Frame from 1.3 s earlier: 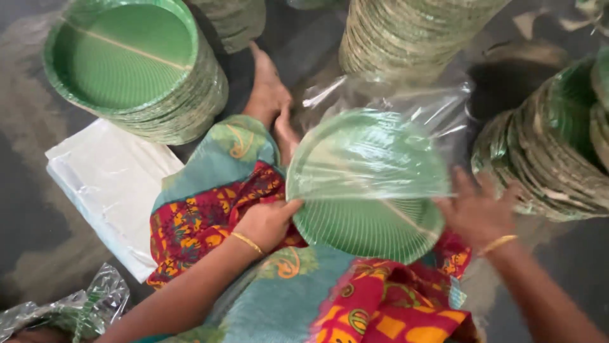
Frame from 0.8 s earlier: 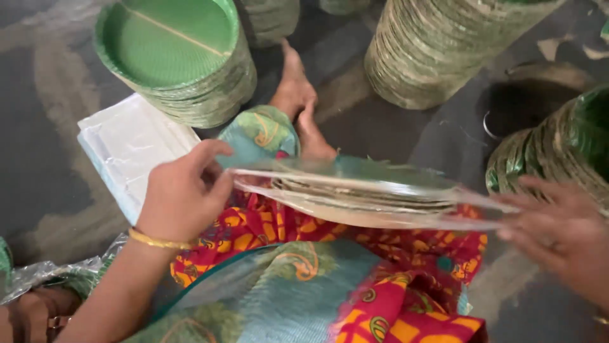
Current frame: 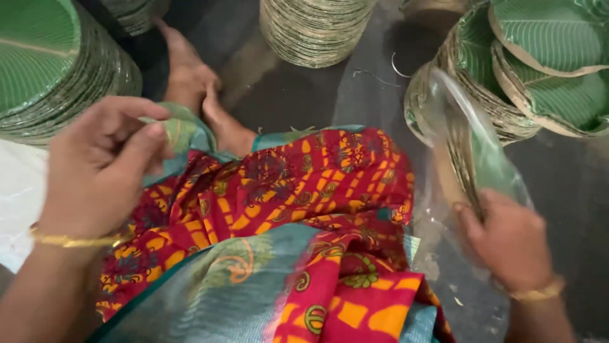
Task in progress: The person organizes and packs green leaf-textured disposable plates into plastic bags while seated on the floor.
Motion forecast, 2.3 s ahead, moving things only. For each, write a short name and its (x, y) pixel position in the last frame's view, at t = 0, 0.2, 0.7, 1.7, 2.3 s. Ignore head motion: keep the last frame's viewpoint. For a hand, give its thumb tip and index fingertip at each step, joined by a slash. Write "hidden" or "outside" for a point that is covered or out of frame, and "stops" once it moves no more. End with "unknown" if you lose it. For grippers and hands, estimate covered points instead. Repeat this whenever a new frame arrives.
small stack of green plates: (476, 171) (489, 241) hidden hidden hidden
clear plastic bag: (471, 171) (476, 239) hidden hidden hidden
small stack of green plates: hidden hidden hidden outside (281, 148)
left hand: (155, 126)/(159, 114) (195, 146)/(199, 139) (80, 111)/(56, 93) (222, 185)/(223, 178) (255, 139)/(244, 100)
right hand: (459, 208)/(480, 210) (443, 224)/(447, 224) (351, 156)/(350, 145) outside (284, 149)/(271, 145)

